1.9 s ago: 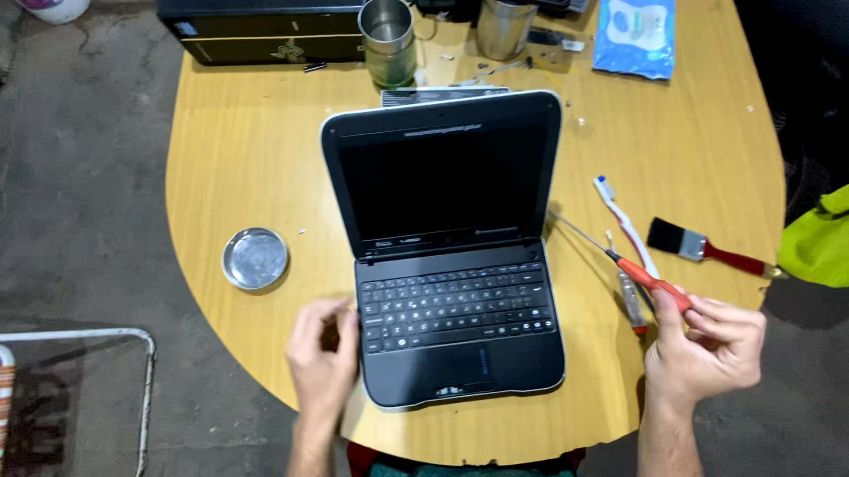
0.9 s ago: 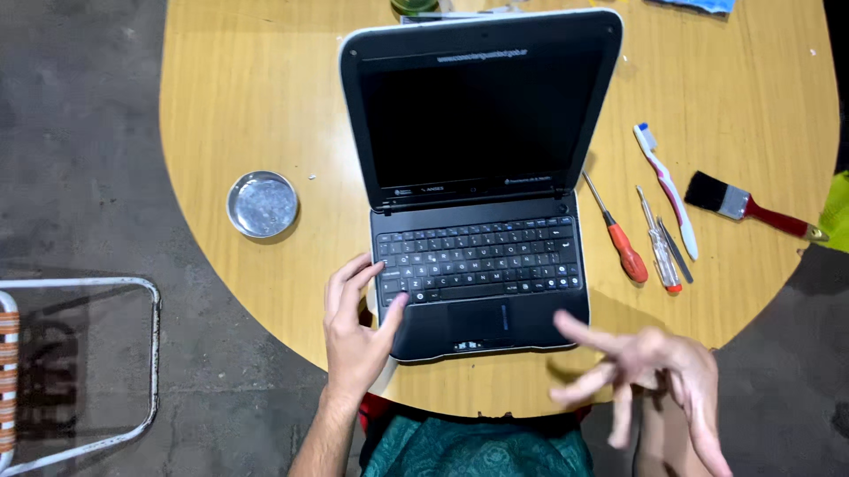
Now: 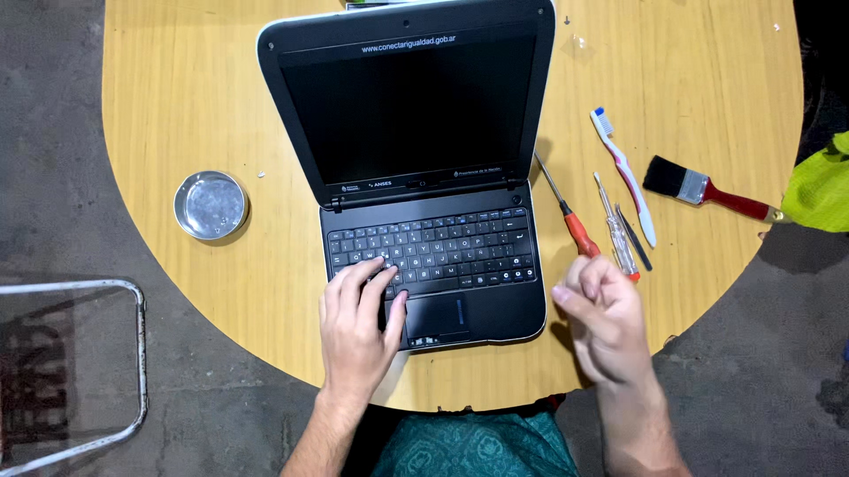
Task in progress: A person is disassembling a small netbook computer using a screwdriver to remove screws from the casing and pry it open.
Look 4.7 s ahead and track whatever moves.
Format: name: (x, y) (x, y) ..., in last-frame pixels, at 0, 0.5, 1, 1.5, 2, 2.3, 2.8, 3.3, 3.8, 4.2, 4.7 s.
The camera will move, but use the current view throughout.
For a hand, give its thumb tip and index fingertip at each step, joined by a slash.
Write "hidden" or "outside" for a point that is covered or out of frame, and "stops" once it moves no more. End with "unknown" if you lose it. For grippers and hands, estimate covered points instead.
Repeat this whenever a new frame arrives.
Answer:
small netbook with white stickered lid: (424, 196) (427, 192) (433, 233) (440, 269) (437, 282) (436, 281) (434, 278) (435, 277) (438, 275) (434, 211) (433, 221)
left hand: (404, 293)/(394, 272) (406, 295)/(404, 277) (408, 295)/(404, 279) (307, 302)/(303, 293) (298, 310)/(313, 272) (339, 307)/(317, 267) (371, 335)/(323, 270) (356, 347)/(318, 296) (362, 348)/(336, 317) (360, 349)/(341, 321) (389, 353)/(354, 320)
right hand: (559, 292)/(596, 298) (576, 50)/(553, 35) (597, 139)/(637, 28) (566, 293)/(578, 198) (533, 332)/(526, 289) (513, 329)/(505, 295) (496, 368)/(500, 297) (495, 369)/(526, 341) (559, 275)/(592, 232) (547, 17)/(574, 52) (522, 92)/(558, 83)

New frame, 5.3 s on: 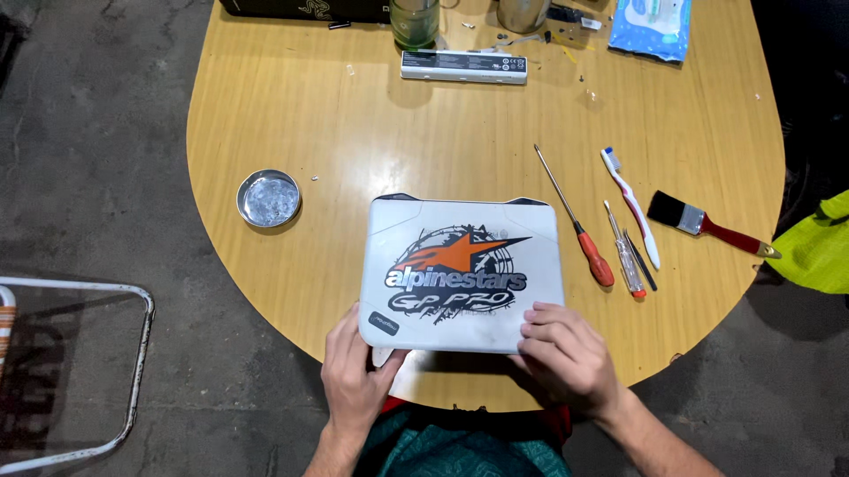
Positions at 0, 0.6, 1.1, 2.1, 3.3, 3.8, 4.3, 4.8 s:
small netbook with white stickered lid: (462, 276) (463, 267) (465, 211) (468, 206) (466, 266) (467, 276) (504, 273) (470, 247)
left hand: (408, 339)/(378, 316) (411, 338)/(364, 301) (402, 316)/(364, 274) (389, 203)/(391, 166) (376, 286)/(365, 271) (350, 277)/(350, 258) (447, 303)/(410, 250) (442, 302)/(465, 241)
right hand: (507, 357)/(523, 347) (552, 221)/(573, 217) (553, 96)/(589, 76) (530, 213)/(554, 179) (564, 251)/(590, 238) (512, 361)/(528, 342) (569, 330)/(612, 283) (445, 385)/(491, 308)

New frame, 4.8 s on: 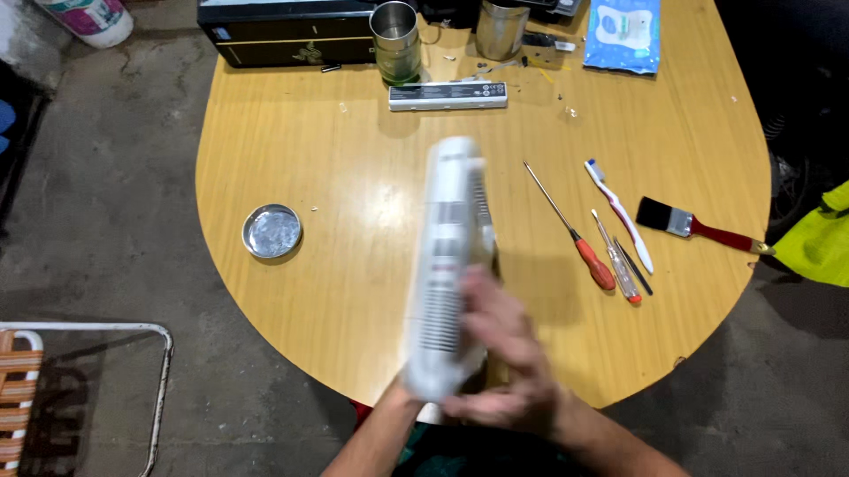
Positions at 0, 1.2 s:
small netbook with white stickered lid: (448, 265) (454, 296)
left hand: (425, 319)/(449, 260) (393, 301)/(356, 263)
right hand: (432, 397)/(467, 320) (521, 308)/(539, 269)

